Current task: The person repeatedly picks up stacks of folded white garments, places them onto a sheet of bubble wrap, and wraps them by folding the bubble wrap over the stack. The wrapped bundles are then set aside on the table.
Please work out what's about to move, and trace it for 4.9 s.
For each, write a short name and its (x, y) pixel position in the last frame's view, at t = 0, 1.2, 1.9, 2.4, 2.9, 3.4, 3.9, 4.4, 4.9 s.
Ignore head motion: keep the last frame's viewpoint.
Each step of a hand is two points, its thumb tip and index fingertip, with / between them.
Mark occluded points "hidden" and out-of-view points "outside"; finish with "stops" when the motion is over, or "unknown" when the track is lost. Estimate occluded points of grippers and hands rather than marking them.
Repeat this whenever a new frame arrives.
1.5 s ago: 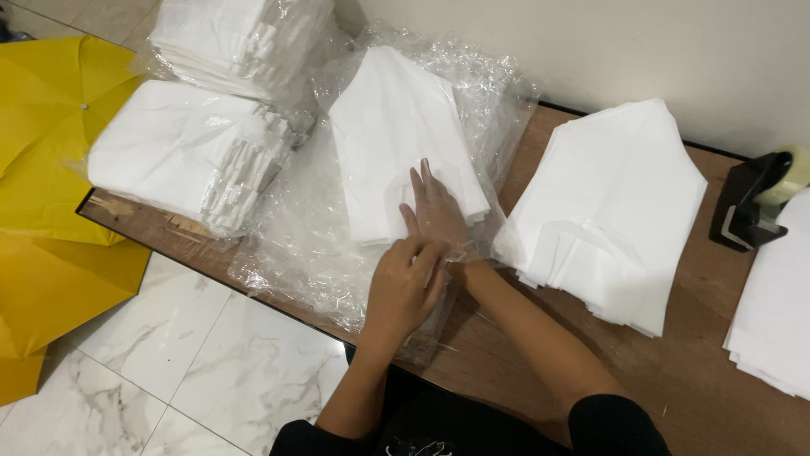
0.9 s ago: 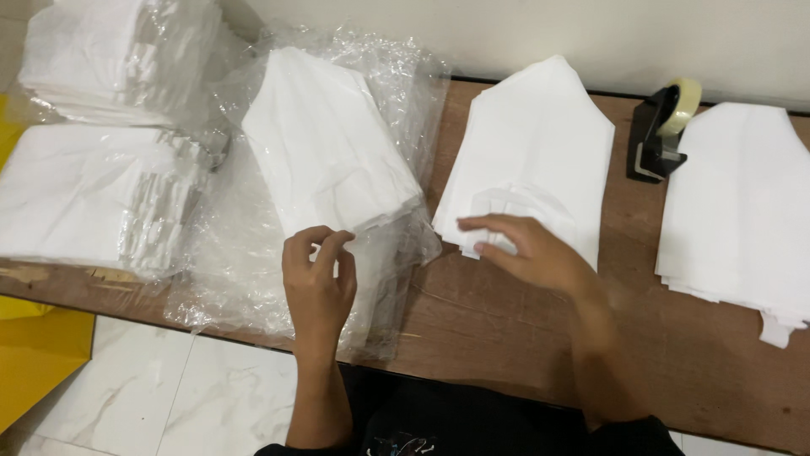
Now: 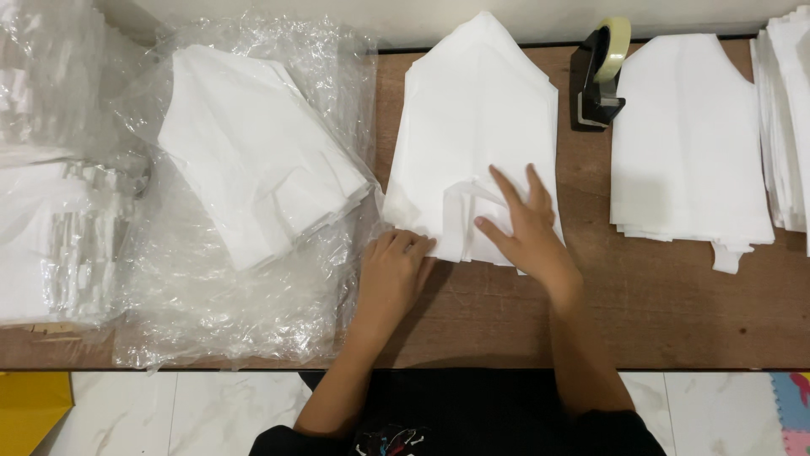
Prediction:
bunch of white fabric bags: (478, 155) (474, 172) (467, 184) (469, 176) (474, 179) (473, 176) (465, 165) (470, 171) (476, 154)
left hand: (429, 259)/(432, 242) (436, 267)/(430, 261) (424, 281)/(419, 273) (406, 256)/(402, 255) (421, 261)/(410, 230) (455, 186)/(421, 169) (422, 181)/(400, 153) (445, 194)/(425, 139) (450, 208)/(398, 153)
right hand: (475, 221)/(491, 171) (541, 201)/(556, 195) (555, 167)/(558, 148) (543, 191)/(542, 221) (526, 217)/(538, 164) (518, 187)/(524, 134) (506, 183)/(519, 123) (483, 176)/(507, 109) (478, 183)/(512, 120)

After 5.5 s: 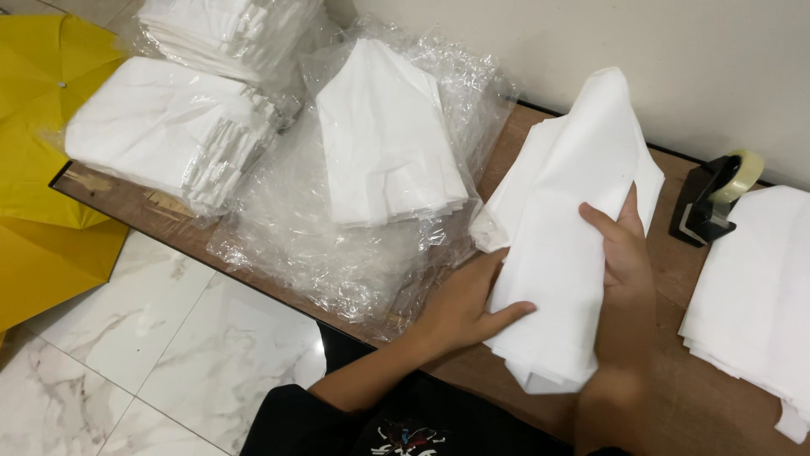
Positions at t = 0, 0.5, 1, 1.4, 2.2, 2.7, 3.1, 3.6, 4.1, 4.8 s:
bunch of white fabric bags: (570, 234) (555, 271) (510, 301) (477, 307) (450, 278) (441, 266) (441, 264) (447, 259) (435, 242) (427, 227)
left hand: (539, 306)/(516, 245) (427, 219)/(432, 200) (427, 174)/(413, 162) (444, 205)/(440, 200) (426, 250)/(424, 221) (391, 248)/(400, 222) (411, 257)/(414, 233) (422, 262)/(420, 231) (460, 372)/(475, 263) (460, 332)/(442, 243)
right hand: (581, 213)/(617, 163) (548, 248)/(544, 198) (506, 270)/(473, 230) (466, 270)/(458, 218) (453, 258)/(456, 225) (477, 234)/(487, 218) (479, 265)/(495, 243) (495, 254)/(507, 232) (483, 240)/(500, 222) (469, 270)/(482, 244)

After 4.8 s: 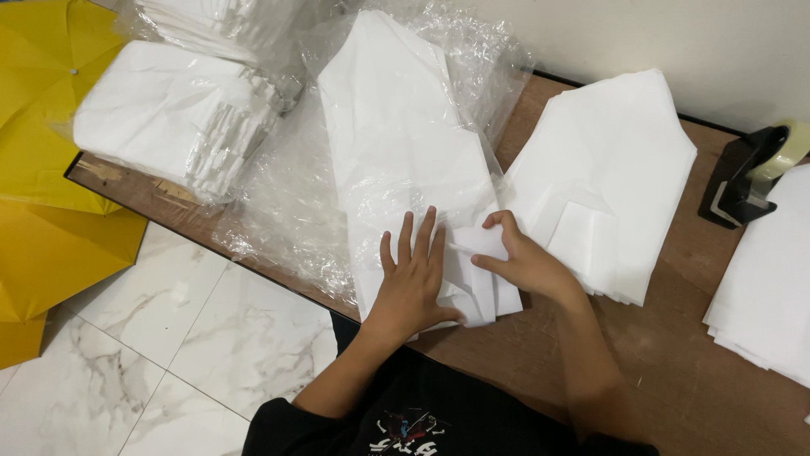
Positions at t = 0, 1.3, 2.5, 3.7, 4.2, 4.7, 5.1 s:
bunch of white fabric bags: (428, 215) (405, 195) (404, 161) (401, 149) (403, 145) (399, 139) (397, 133)
left hand: (462, 324)/(444, 232) (477, 231)/(487, 206) (415, 270)/(403, 207) (450, 315)/(451, 289) (416, 267)/(409, 223) (429, 257)/(414, 216) (428, 229)/(414, 191)
right hand: (472, 260)/(487, 232) (463, 259)/(476, 226) (446, 291)/(446, 243) (432, 248)/(414, 225) (436, 233)/(422, 216) (439, 233)/(424, 211) (438, 230)/(428, 210)

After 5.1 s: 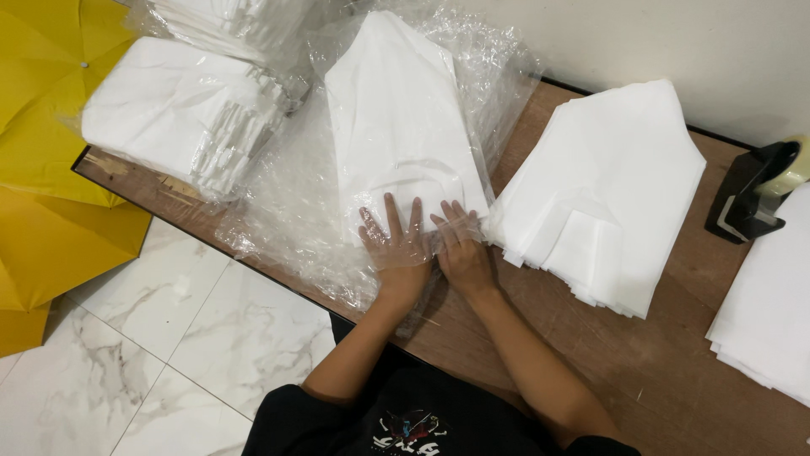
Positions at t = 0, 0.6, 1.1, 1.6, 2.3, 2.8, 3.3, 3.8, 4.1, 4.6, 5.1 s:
bunch of white fabric bags: (402, 137) (401, 126) (400, 123) stops
bunch of white fabric bags: (604, 196) (604, 196) (604, 196) (604, 196) (604, 196) (604, 196) (604, 196) (604, 196) (604, 196) (617, 195) (617, 215)
clear plastic packaging bag: (402, 137) (402, 137) (402, 136) (408, 131) (409, 128) (408, 129) (405, 128) (426, 129) (436, 127) (430, 130) (430, 130)
left hand: (430, 234)/(418, 196) (433, 218)/(416, 182) (434, 213)/(415, 180) (443, 201)/(414, 168) (440, 199)/(416, 171) (440, 197)/(415, 167) (431, 196)/(413, 164) (435, 199)/(428, 168) (440, 199)/(430, 167) (455, 219)/(445, 180) (520, 257)/(524, 264)
right hand: (440, 235)/(431, 215) (441, 236)/(434, 208) (420, 251)/(443, 248) (430, 263)/(434, 238) (440, 258)/(443, 237) (435, 257)/(440, 236) (431, 257)/(441, 235) (447, 250)/(447, 225) (522, 253)/(512, 243) (541, 278)/(569, 232) (591, 303)/(573, 259)

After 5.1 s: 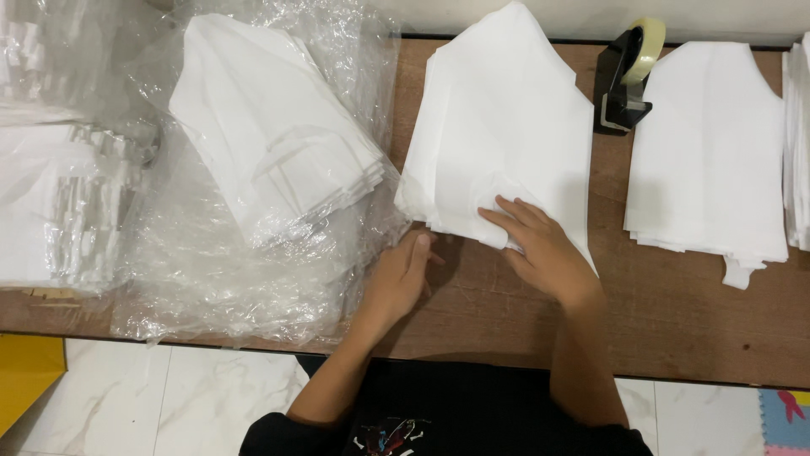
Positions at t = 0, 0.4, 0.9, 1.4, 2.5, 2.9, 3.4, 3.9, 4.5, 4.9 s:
bunch of white fabric bags: (509, 152) (499, 159) (475, 164) (483, 166) (506, 181) (503, 190) (525, 178) (550, 168) (551, 183) (492, 242)
clear plastic packaging bag: (282, 137) (282, 137) (282, 137) (282, 137) (282, 137) (282, 137) (282, 137) (282, 137) (282, 137) (265, 136)
left hand: (425, 236)/(438, 236) (454, 242)/(422, 192) (436, 254)/(409, 195) (445, 269)/(467, 216) (488, 268)/(492, 204) (476, 245)/(468, 191) (486, 294)/(454, 232) (478, 300)/(459, 251) (347, 282)/(292, 211) (295, 248)/(294, 237)
right hand: (511, 248)/(481, 213) (494, 262)/(461, 226) (522, 223)/(519, 189) (533, 201)/(555, 199) (532, 211)/(547, 167) (504, 232)/(532, 175) (515, 210)/(534, 176) (539, 192)/(560, 174) (544, 205)/(573, 157) (502, 265)/(525, 273)

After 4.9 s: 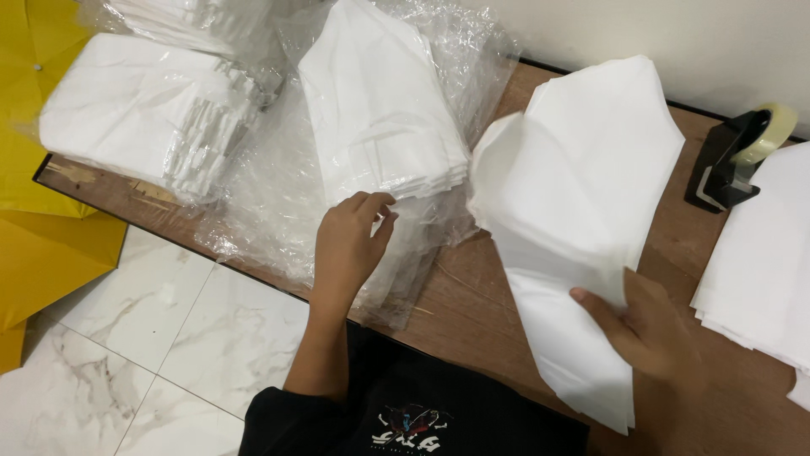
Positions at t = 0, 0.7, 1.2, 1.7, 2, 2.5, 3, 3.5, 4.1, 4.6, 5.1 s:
bunch of white fabric bags: (563, 272) (483, 304) (476, 268) (444, 249) (441, 243) (431, 220) (424, 217) (412, 211) (407, 206) (412, 194) (411, 187)
clear plastic packaging bag: (382, 114) (386, 111) (387, 111) (382, 116) (383, 117) (383, 124) (383, 124) (383, 124) (383, 124) (383, 124) (390, 130)
left hand: (390, 215)/(393, 206) (383, 201)/(378, 206) (400, 209)/(391, 209) (410, 226)/(409, 223) (415, 232)/(413, 229) (446, 312)/(407, 259) (385, 274)/(385, 251) (368, 259)/(366, 243) (358, 250)/(346, 234) (382, 247)/(378, 209) (400, 236)/(399, 229)
right hand: (580, 291)/(599, 307) (538, 312)/(468, 282) (491, 290)/(476, 238) (458, 265)/(459, 226) (446, 252)/(454, 224) (429, 232)/(453, 207) (439, 236)/(468, 184) (420, 253)/(448, 199) (442, 314)/(403, 239) (431, 299)/(387, 252) (432, 294)/(394, 266)

